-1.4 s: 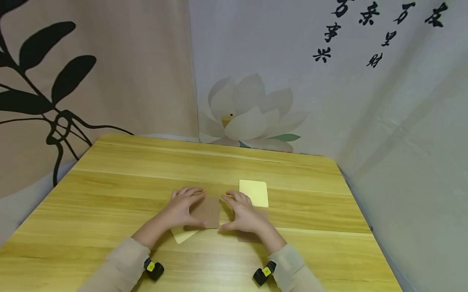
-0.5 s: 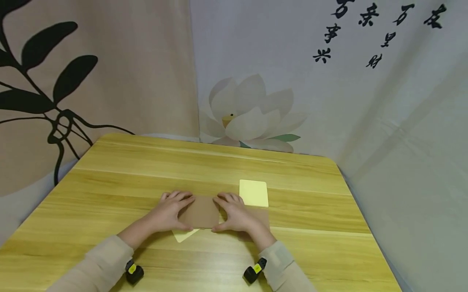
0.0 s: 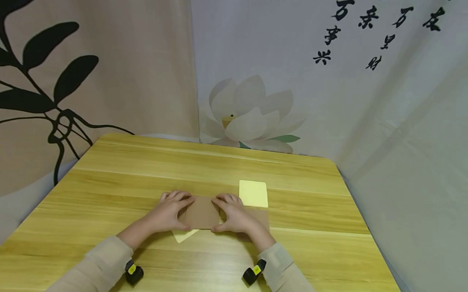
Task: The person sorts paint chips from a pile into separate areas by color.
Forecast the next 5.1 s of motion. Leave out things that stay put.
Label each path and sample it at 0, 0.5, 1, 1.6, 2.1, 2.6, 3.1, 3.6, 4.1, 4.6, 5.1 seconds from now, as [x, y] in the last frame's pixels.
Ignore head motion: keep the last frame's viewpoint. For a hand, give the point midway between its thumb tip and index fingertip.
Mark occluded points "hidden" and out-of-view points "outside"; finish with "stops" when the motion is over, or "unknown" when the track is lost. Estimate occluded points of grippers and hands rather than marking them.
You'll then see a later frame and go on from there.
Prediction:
brown square paint chip: [204, 213] [207, 212] [221, 215] [242, 220] [253, 223] [254, 223] [254, 224] [253, 225] [252, 214] stops
left hand: [190, 213] [195, 214] [209, 216] [229, 220] [241, 226] [242, 226] [242, 227] [239, 226] [225, 221] [209, 219] [194, 207]
right hand: [207, 213] [212, 213] [226, 216] [246, 220] [257, 225] [257, 225] [258, 226] [256, 224] [246, 221] [233, 216] [211, 208]

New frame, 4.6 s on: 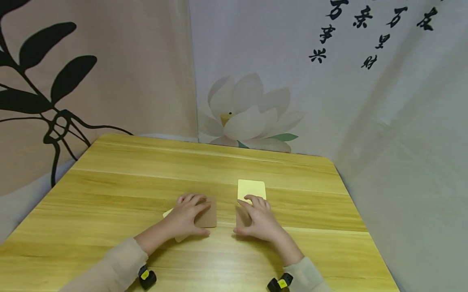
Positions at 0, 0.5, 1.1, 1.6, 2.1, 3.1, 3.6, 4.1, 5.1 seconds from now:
brown square paint chip: [203, 213] [203, 213] [203, 213] [195, 200] [196, 200] [213, 196] [230, 201] [239, 205] [240, 207]
left hand: [207, 218] [192, 207] [185, 204] [185, 205] [187, 205] [207, 203] [223, 207] [232, 211] [232, 212]
right hand: [231, 215] [209, 207] [203, 206] [203, 206] [204, 206] [223, 205] [239, 209] [248, 211] [248, 213]

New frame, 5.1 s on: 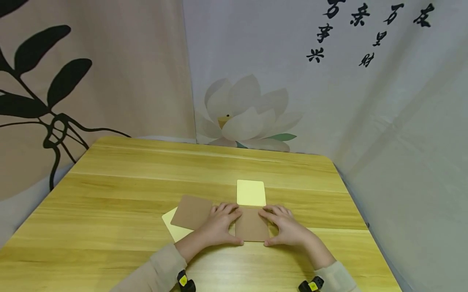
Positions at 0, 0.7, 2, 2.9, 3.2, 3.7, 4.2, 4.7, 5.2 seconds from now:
brown square paint chip: [192, 213] [192, 213] [192, 213] [192, 213] [191, 214] [192, 214] [201, 215] [215, 216] [229, 220]
left hand: [240, 227] [225, 222] [188, 216] [182, 212] [182, 212] [183, 213] [193, 214] [206, 216] [220, 219]
right hand: [256, 226] [251, 222] [210, 217] [199, 216] [198, 217] [199, 216] [208, 217] [222, 218] [236, 220]

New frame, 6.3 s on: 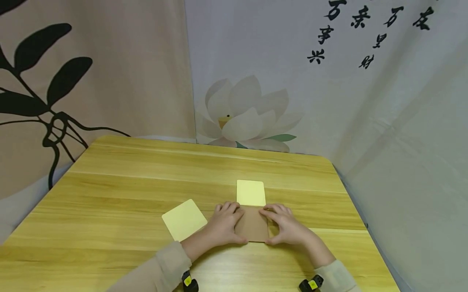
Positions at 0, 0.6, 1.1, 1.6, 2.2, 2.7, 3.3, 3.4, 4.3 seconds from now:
left hand: [242, 226] [243, 226] [239, 226] [222, 221] [197, 220] [181, 223] [173, 225] stops
right hand: [257, 225] [258, 226] [258, 226] [247, 224] [223, 220] [205, 218] [192, 215] [191, 215] [187, 217]

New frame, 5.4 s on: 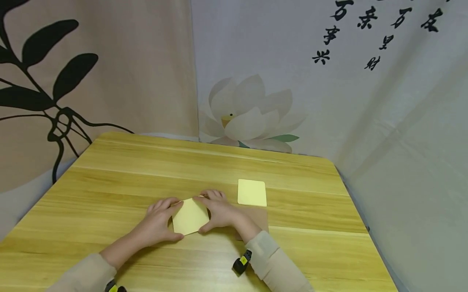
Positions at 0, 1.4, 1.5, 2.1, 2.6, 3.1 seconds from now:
yellow square paint chip: [190, 217] [236, 197] [239, 195] [251, 191] stops
left hand: [180, 219] [226, 197] [229, 196] [241, 191] stops
right hand: [192, 214] [237, 196] [239, 195] [251, 191] stops

